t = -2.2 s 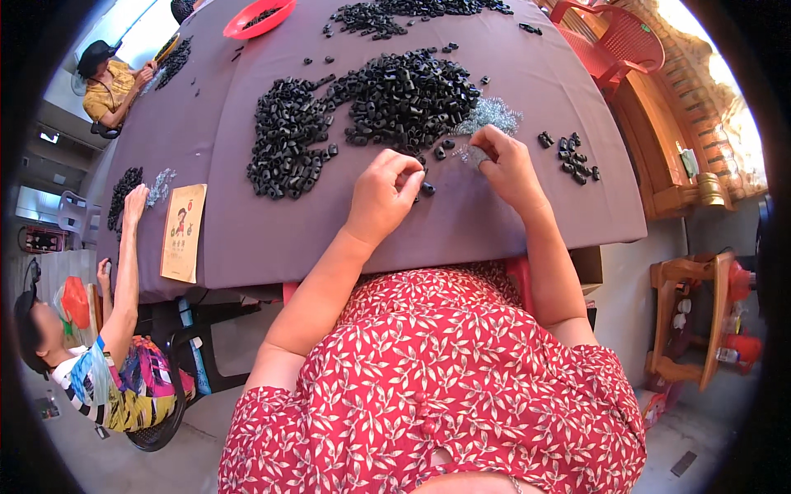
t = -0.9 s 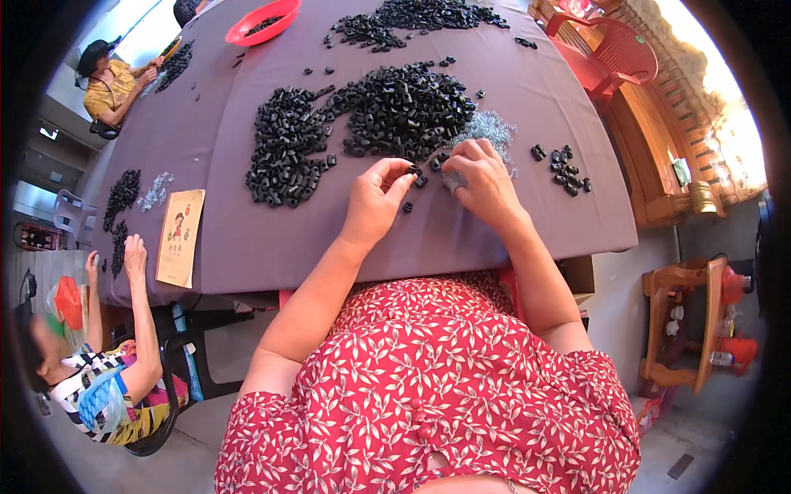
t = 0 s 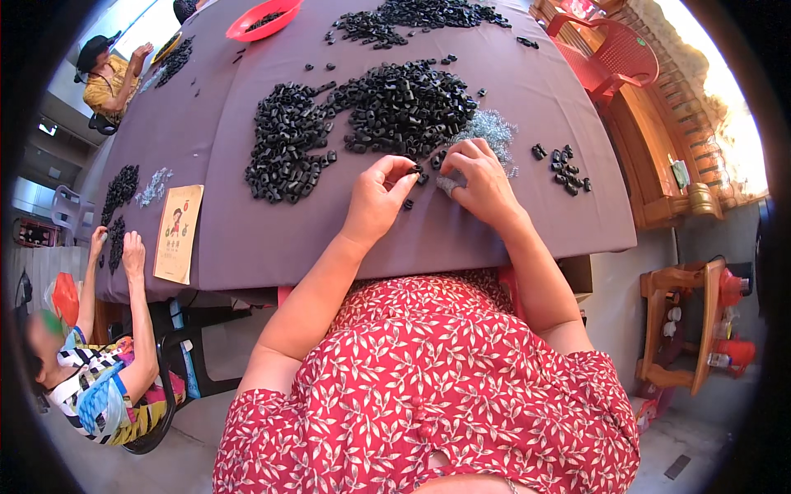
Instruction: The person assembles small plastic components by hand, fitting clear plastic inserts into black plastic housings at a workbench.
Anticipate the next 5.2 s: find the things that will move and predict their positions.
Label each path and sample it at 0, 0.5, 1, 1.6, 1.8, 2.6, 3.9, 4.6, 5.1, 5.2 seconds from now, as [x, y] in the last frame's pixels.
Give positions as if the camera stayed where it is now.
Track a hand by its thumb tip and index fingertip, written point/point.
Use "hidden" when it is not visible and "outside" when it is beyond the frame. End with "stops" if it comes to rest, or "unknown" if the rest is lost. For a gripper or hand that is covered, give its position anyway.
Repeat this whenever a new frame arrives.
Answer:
small black plastic housing: [415, 169] [426, 178] [426, 179] [422, 175] [426, 178] [423, 177] [391, 151] [413, 161] stops
left hand: [414, 177]/[413, 170] [422, 187]/[424, 174] [424, 187]/[425, 179] [421, 182]/[420, 175] [424, 186]/[424, 176] [423, 185]/[423, 178] [393, 156]/[393, 150] [411, 168]/[416, 163] stops
right hand: [455, 185]/[451, 172] [446, 182]/[444, 174] [434, 195]/[436, 179] [453, 187]/[434, 168] [452, 187]/[435, 168] [435, 183]/[431, 172] [413, 211]/[405, 199] [431, 154]/[430, 157] [435, 160]/[418, 146] [434, 164]/[417, 147]

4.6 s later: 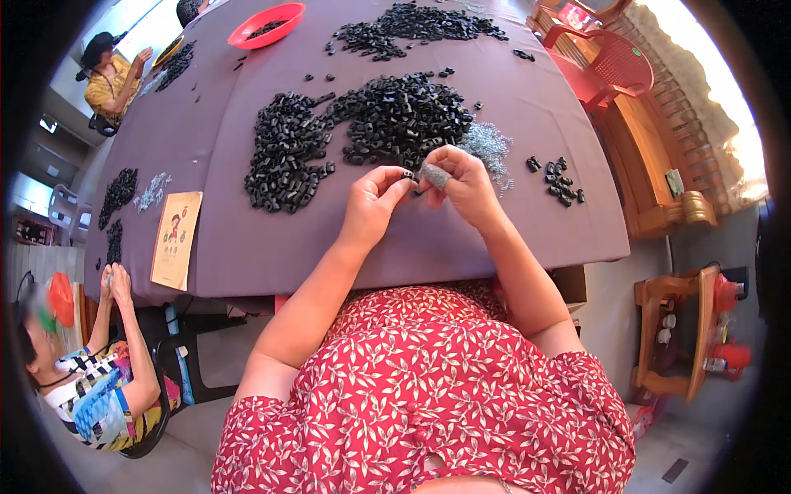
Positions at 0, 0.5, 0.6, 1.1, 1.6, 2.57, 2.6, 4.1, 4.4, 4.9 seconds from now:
right hand: [426, 167]/[425, 170] [430, 173]/[413, 159] [429, 177]/[413, 160] [429, 177]/[419, 166] [431, 171]/[418, 160] [426, 191]/[418, 173] [426, 190]/[419, 173] [423, 184]/[420, 175] [423, 186]/[420, 175] [434, 194]/[415, 171]

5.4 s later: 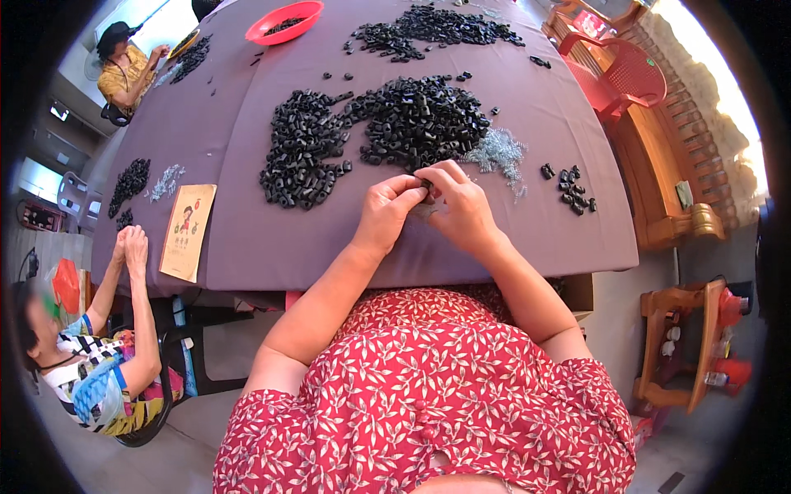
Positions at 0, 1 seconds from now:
left hand: [421, 190]/[432, 186] [408, 180]/[426, 180]
right hand: [430, 207]/[422, 176] [416, 199]/[417, 172]

